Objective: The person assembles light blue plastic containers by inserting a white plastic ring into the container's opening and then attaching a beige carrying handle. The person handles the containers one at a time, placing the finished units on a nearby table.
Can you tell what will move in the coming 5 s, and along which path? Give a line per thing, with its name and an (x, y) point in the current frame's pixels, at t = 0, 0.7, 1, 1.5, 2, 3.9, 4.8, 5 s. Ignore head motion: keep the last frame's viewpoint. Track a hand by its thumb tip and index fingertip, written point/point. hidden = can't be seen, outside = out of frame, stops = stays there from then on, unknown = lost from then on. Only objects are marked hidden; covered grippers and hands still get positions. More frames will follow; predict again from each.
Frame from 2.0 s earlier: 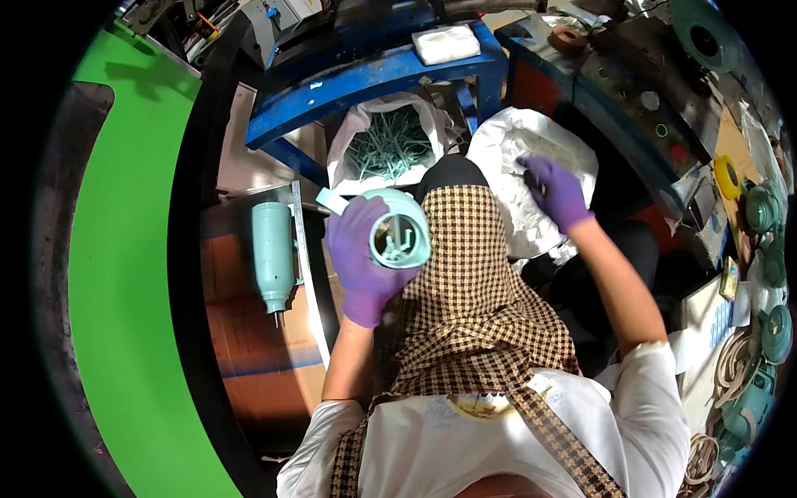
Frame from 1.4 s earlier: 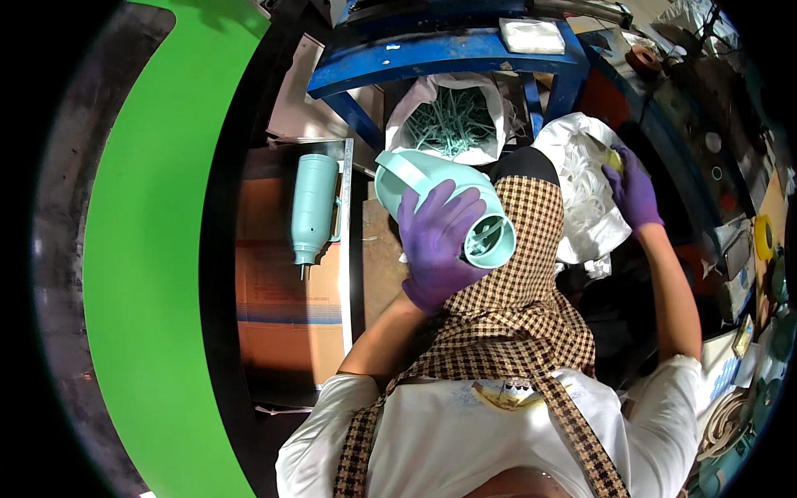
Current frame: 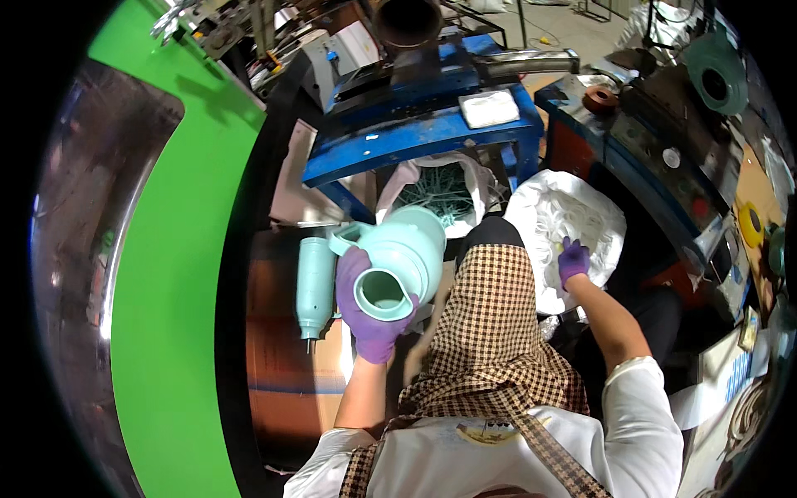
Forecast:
light blue plastic container: (398, 259) (398, 293) (388, 288) (338, 207) (423, 29) (392, 33) stops
light blue plastic container: (715, 75) (715, 75) (715, 75) (715, 75) (715, 75) (543, 286) (556, 307) (568, 307)
left hand: (417, 291)/(368, 259) (462, 311)/(453, 272) (477, 316)/(475, 275) (335, 245)/(297, 228) (429, 81)/(414, 69) (555, 149)/(568, 165) (573, 202)/(581, 192) (590, 215)/(601, 202)
right hand: (565, 256)/(566, 247) (459, 329)/(451, 317) (480, 319)/(471, 313) (558, 337)/(534, 318) (610, 337)/(603, 320) (763, 370)/(765, 365) unknown

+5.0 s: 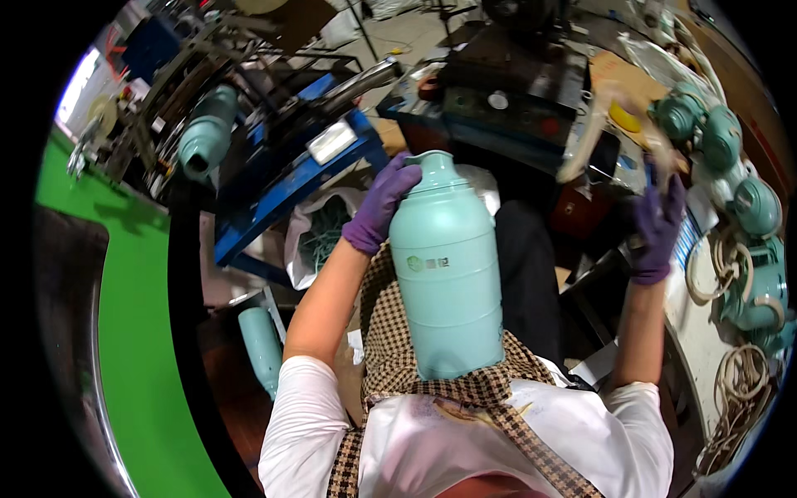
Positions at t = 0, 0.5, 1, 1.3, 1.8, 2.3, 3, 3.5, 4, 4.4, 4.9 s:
light blue plastic container: (208, 131) (208, 131) (208, 131) (208, 131) (208, 131) (208, 131) (231, 101) (389, 64) outside (514, 9) (514, 9)
light blue plastic container: (446, 268) (406, 278) (423, 271) (431, 274) (549, 217) (758, 149) (759, 153) (759, 157) (759, 157) hidden hidden
beige carrying handle: (616, 93) (354, 97) (388, 102) (402, 117) (517, 249) hidden hidden hidden hidden hidden hidden
left hand: (421, 186)/(429, 171) (363, 196)/(374, 187) (351, 202)/(387, 165) (386, 211)/(402, 189) (405, 322)/(435, 296) (390, 247)/(392, 230) (249, 149)/(254, 111) (320, 144)/(328, 116) (513, 0)/outside (428, 150)/(441, 137) (292, 398)/(300, 391)
right hand: (653, 197)/(661, 174) (417, 178)/(420, 194) (452, 158)/(429, 139) (493, 147)/(437, 152) (657, 180)/(638, 168) (728, 139)/(752, 144) (648, 198)/(658, 185) (637, 199)/(647, 184) (643, 200)/(653, 187) (653, 195)/(656, 182) (657, 184)/(657, 173)

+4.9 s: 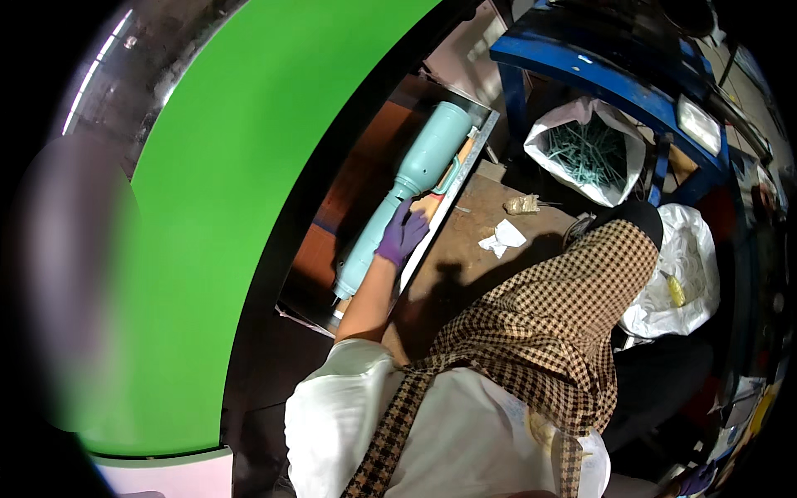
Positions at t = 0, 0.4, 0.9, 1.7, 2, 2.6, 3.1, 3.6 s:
light blue plastic container: (432, 148) (433, 147) (484, 153) (639, 278) (751, 314) (750, 260) (705, 259) (650, 232)
left hand: (406, 208)/(418, 210) (388, 185)/(404, 192) (480, 199)/(475, 190) (579, 319)/(614, 297) (619, 274)/(631, 207) (591, 264)/(594, 194) (609, 269)/(618, 191) (616, 290)/(644, 249)
right hand: (711, 461)/(719, 457) (710, 467)/(718, 464) (716, 434)/(731, 421) (552, 326)/(559, 308) (607, 314)/(621, 293) (643, 274)/(649, 283) (631, 300)/(636, 286) (610, 294)/(612, 284)

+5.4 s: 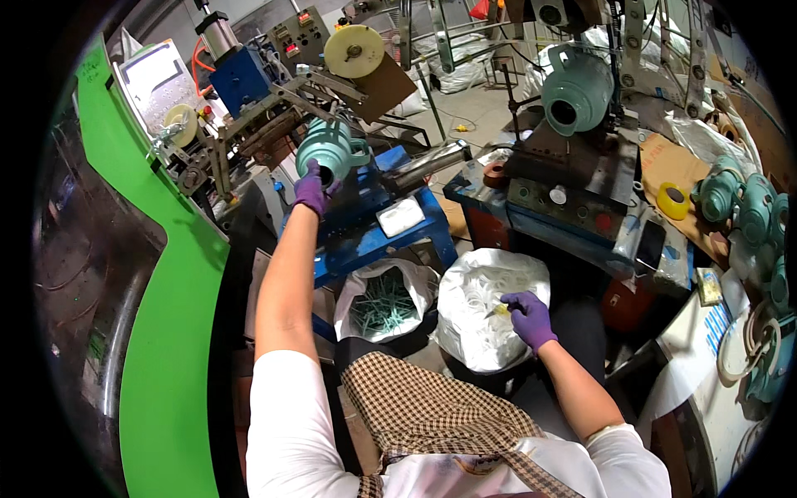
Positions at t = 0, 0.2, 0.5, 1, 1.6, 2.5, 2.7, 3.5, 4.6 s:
light blue plastic container: (577, 91) (577, 91) (578, 90) (483, 320) (451, 340) (497, 352) (490, 358) (497, 370) (542, 359)
light blue plastic container: (326, 152) (329, 173) stops
beige carrying handle: hidden hidden hidden hidden hidden (519, 199) (476, 164) (468, 210) (555, 190)
left hand: (311, 158)/(314, 166) (348, 203)/(351, 193) (445, 344)/(452, 335) (447, 395)/(394, 351) (348, 300)/(358, 272) (480, 274)/(476, 269) (478, 271)/(487, 265) (477, 244)/(499, 233) (502, 297)/(526, 250)
right hand: (516, 311)/(505, 298) (523, 298)/(518, 270) (575, 151)/(568, 130) (466, 400)/(476, 390) (724, 327)/(730, 311) (561, 248)/(546, 230) (519, 237)/(511, 220) (515, 285)/(521, 274) (602, 242)/(569, 230)

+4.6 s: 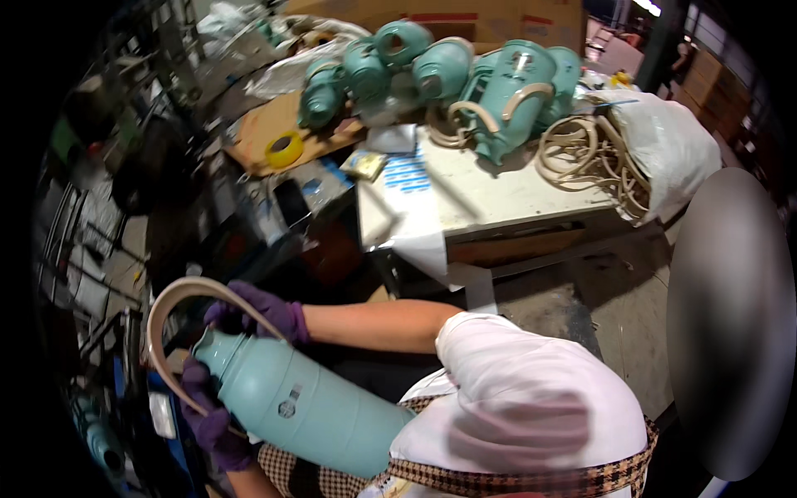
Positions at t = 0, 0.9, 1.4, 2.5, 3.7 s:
light blue plastic container: (303, 401) (500, 27) hidden (486, 34) hidden
light blue plastic container: (100, 442) (100, 442) (100, 442) (132, 207) hidden
beige carrying handle: (162, 305) outside hidden hidden hidden
left hand: (225, 416)/(200, 364) (280, 456)/(270, 446) (153, 446)/(123, 421) (141, 244)/(126, 244) outside
right hand: (230, 282)/(208, 305) (516, 65)/(506, 61) (449, 132)/(449, 116) (431, 177)/(424, 173) (424, 156)/(422, 152)

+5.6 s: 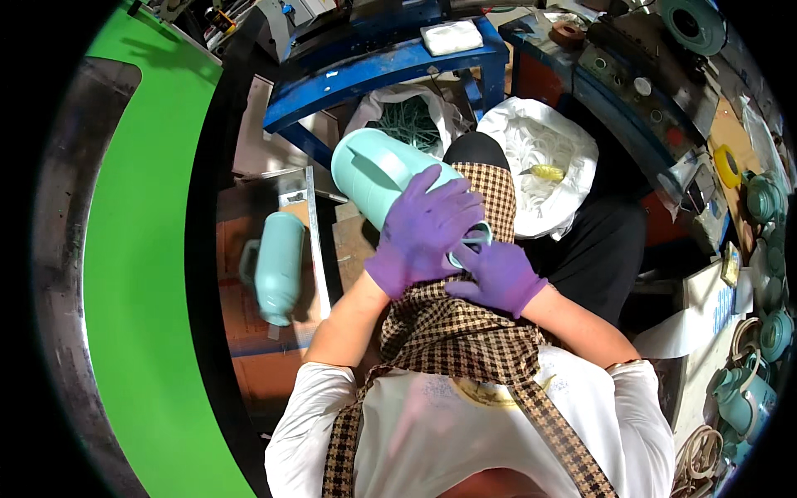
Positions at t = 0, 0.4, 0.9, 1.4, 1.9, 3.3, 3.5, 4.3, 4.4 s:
light blue plastic container: (692, 22) (692, 22) (692, 22) (692, 22) (692, 22) (692, 22) (692, 22) (648, 192) (649, 242)
light blue plastic container: (396, 184) (383, 127) (393, 225) (400, 208) (382, 211) outside hidden hidden hidden
left hand: (477, 249)/(479, 205) (396, 162)/(363, 125) (422, 248)/(388, 210) (445, 232)/(428, 188) (456, 238)/(460, 185) outside (376, 19)/(386, 17) (592, 252)/(646, 222) (573, 262)/(612, 230)
right hand: (454, 285)/(449, 251) (531, 187)/(538, 181) (522, 168)/(531, 169) (456, 245)/(423, 231) (459, 249)/(441, 232) (581, 250)/(580, 226) (662, 128)/(671, 90) (581, 253)/(601, 235) (598, 304)/(618, 268)

